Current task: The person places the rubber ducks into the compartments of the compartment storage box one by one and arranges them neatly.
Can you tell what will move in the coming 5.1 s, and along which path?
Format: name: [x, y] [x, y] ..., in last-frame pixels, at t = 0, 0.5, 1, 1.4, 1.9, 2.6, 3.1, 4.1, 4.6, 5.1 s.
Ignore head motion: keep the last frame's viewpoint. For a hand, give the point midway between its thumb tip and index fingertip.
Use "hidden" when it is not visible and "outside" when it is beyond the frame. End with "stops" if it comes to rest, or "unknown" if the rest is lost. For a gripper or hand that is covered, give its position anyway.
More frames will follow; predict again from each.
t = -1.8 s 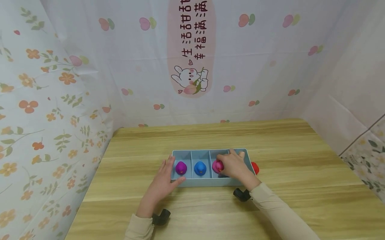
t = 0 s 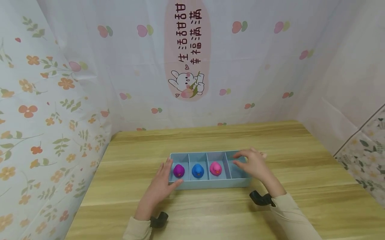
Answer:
red rubber duck: [251, 170] [251, 170] [251, 170] [252, 169] [252, 169] [252, 170] [253, 168] [252, 157] [245, 158] [241, 160]
right hand: [236, 161] [249, 161] [254, 164] [253, 167] [252, 170] [252, 171] [253, 169] [254, 158] [246, 159] [242, 161]

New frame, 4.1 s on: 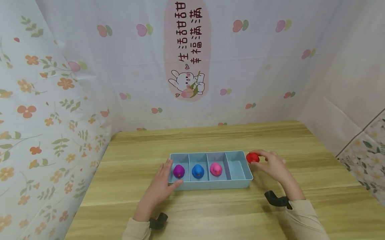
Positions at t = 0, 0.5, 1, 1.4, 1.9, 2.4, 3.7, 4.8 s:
red rubber duck: [253, 158] [245, 158] [241, 160] [239, 162] [237, 164] [235, 165] stops
right hand: [254, 159] [247, 160] [242, 162] [240, 164] [238, 166] stops

